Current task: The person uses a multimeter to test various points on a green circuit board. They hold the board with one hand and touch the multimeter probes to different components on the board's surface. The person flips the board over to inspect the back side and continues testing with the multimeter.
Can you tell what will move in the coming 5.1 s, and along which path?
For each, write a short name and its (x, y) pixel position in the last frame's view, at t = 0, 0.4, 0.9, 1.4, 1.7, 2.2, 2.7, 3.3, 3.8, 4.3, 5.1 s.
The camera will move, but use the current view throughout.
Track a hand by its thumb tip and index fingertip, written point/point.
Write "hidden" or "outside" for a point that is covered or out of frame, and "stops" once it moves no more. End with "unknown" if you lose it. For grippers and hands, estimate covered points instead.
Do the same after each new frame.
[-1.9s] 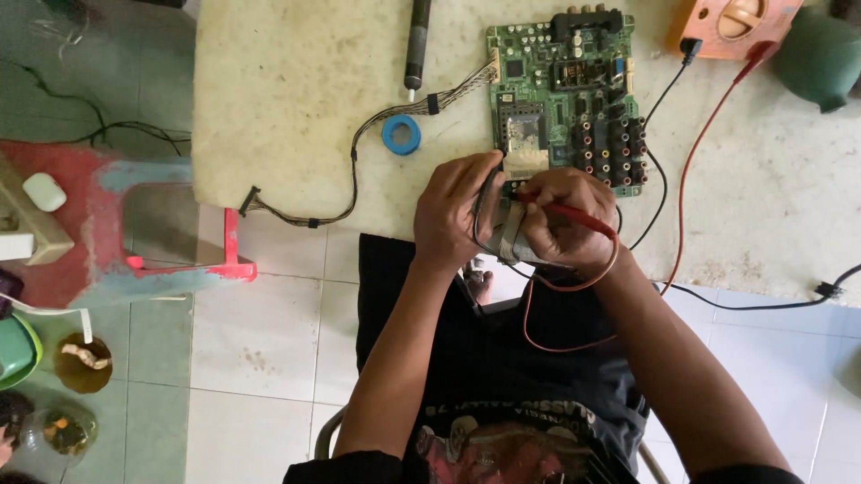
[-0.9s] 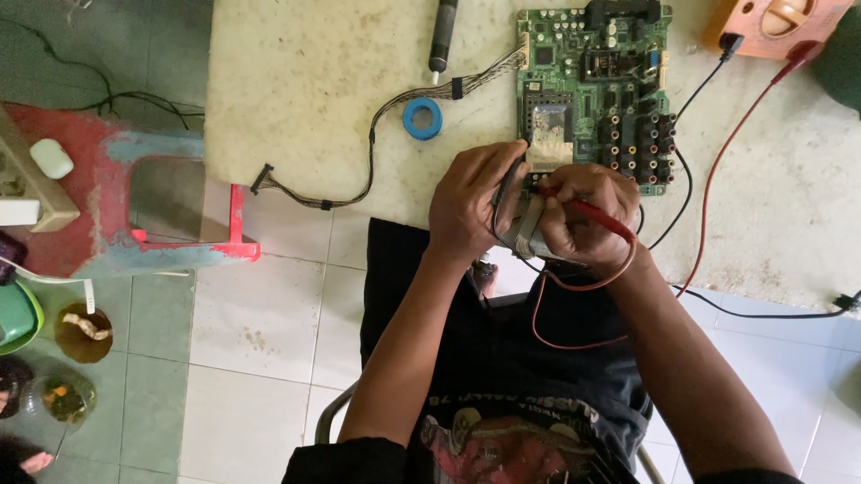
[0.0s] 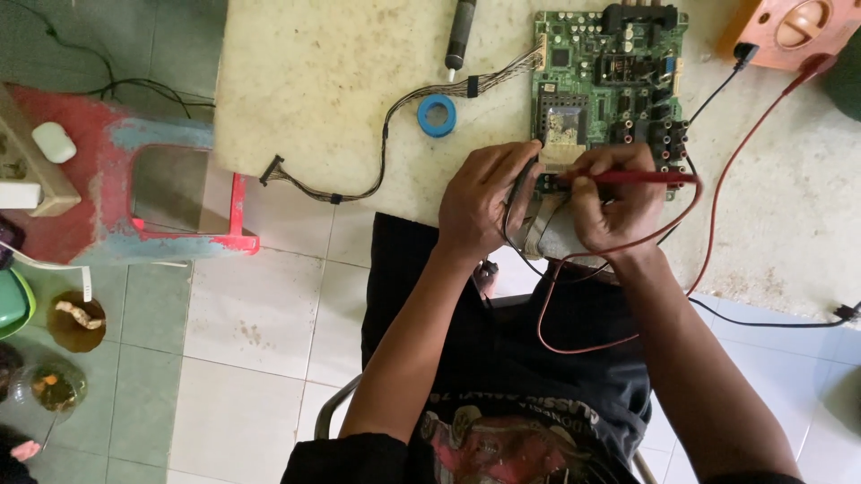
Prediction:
red multimeter probe: (623, 177) (619, 166) (615, 165) (617, 164) (617, 164) (615, 165) (611, 167) (618, 167) (617, 176) (616, 182) (606, 202)
right hand: (580, 172)/(593, 169) (573, 173)/(583, 163) (571, 172)/(580, 163) (571, 172)/(578, 163) (571, 172)/(578, 163) (569, 173)/(577, 164) (566, 175)/(573, 166) (567, 173)/(575, 164) (568, 176)/(581, 170) (568, 178)/(579, 174) (567, 188)/(578, 190)

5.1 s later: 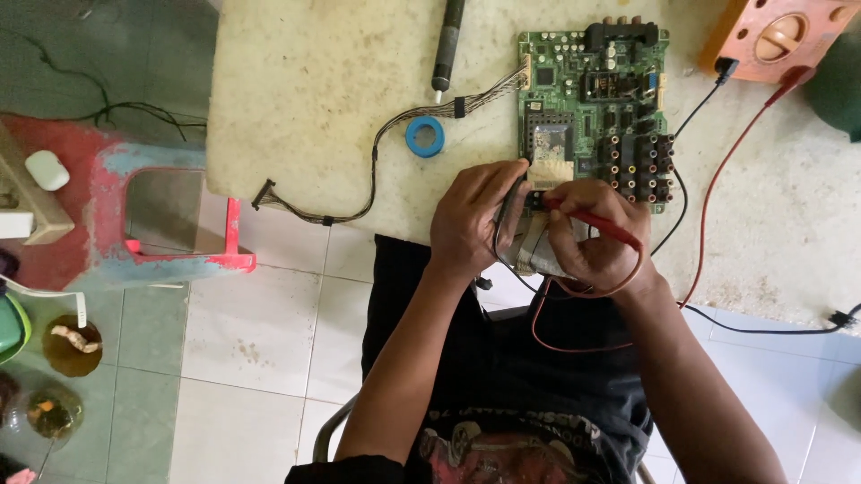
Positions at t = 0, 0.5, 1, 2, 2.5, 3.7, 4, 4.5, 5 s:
red multimeter probe: (593, 221) (594, 225) (619, 219) (642, 194) (640, 192) stops
right hand: (554, 207)/(564, 209) (553, 209)/(562, 212) (572, 201)/(588, 203) (608, 177)/(618, 177) (609, 175)/(618, 174) stops

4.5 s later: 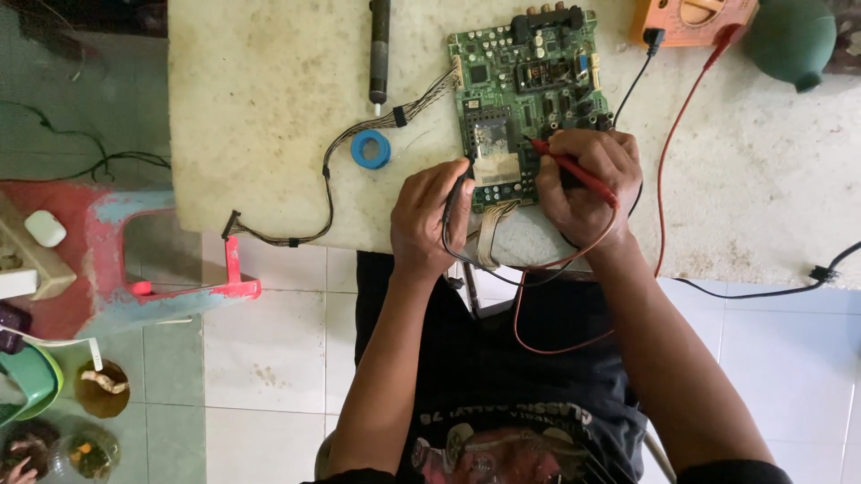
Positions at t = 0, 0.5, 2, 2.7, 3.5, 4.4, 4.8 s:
red multimeter probe: (576, 171) (575, 171) (573, 166) (572, 164) (571, 163) (572, 162) (569, 155)
right hand: (545, 159)/(550, 155) (546, 157)/(551, 157) (546, 153)/(552, 148) (546, 149)/(550, 144) (545, 149)/(549, 145) (543, 148)/(548, 144) (544, 138)/(548, 132)

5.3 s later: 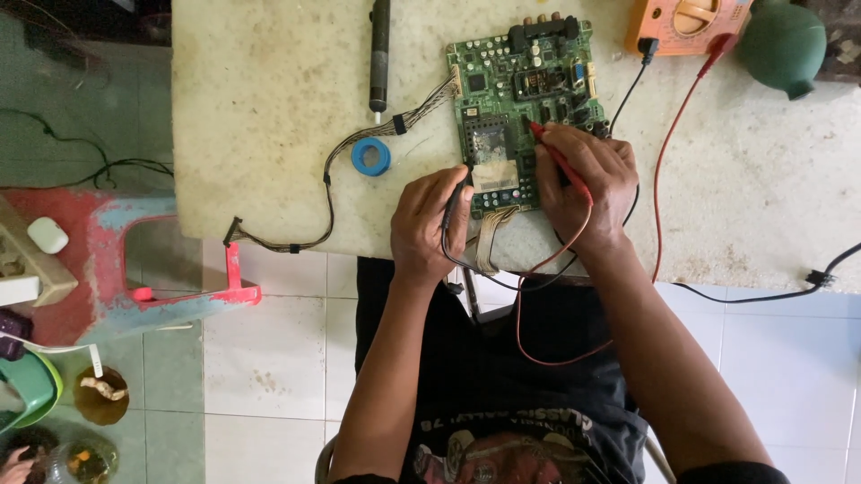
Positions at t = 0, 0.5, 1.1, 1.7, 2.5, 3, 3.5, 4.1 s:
red multimeter probe: (562, 161) (561, 161) (563, 161) (574, 158) (692, 92) (719, 76) (724, 74) (721, 126)
black multimeter probe: (455, 196) (455, 197) (456, 197) (456, 197) (458, 191) (456, 194) (456, 193) (447, 155)
left hand: (469, 189)/(465, 169) (469, 189)/(465, 169) (470, 189)/(466, 169) (472, 191)/(469, 170) (469, 189)/(467, 168) (469, 189)/(467, 169) (469, 189)/(467, 167) (438, 146)/(452, 156)
right hand: (538, 146)/(540, 138) (538, 145)/(540, 138) (541, 144)/(542, 137) (554, 143)/(555, 134) (675, 77)/(673, 79) (684, 69)/(678, 70) (687, 69)/(679, 71) (684, 84)/(672, 82)

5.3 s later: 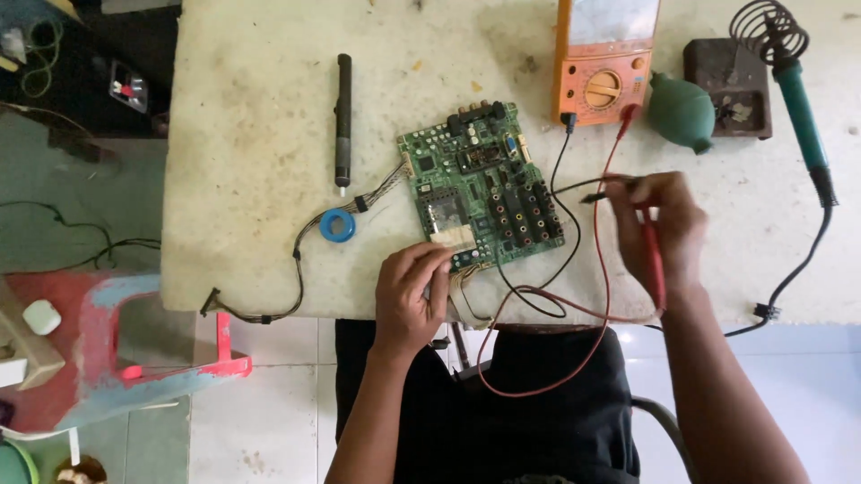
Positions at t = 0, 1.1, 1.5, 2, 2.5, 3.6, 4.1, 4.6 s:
green circuit board: (479, 190) (483, 186) (483, 192) (465, 134) (464, 131) (484, 105) (473, 107) (475, 107)
red multimeter probe: (652, 249) (635, 183) stops
left hand: (445, 265)/(452, 249) (454, 206)/(397, 171) (452, 211)/(404, 173) (419, 171)/(384, 135) (410, 166)/(386, 133) (424, 125)/(404, 96) (418, 131)/(399, 103) (419, 132)/(398, 103)

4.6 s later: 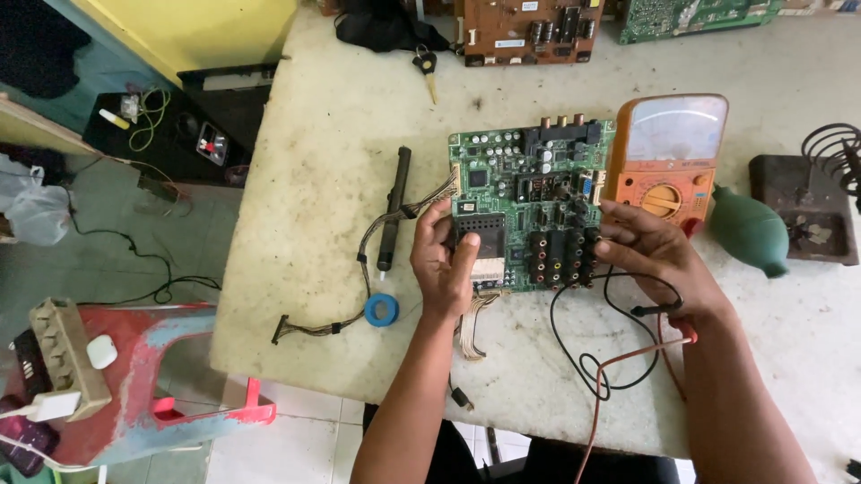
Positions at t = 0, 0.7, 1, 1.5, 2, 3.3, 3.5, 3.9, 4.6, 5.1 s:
green circuit board: (527, 207) (526, 207) (526, 206) (524, 206) (524, 205) (534, 167) stops
left hand: (472, 236)/(453, 205) (472, 235)/(453, 202) (473, 234)/(452, 201) (472, 234)/(453, 202) (472, 233)/(452, 201) (565, 163)/(459, 124) (562, 165)/(457, 126) stops
right hand: (604, 253)/(596, 204) (603, 252)/(595, 203) (603, 251)/(595, 203) (604, 250)/(593, 202) (602, 251)/(595, 201) (601, 224)/(600, 178) stops

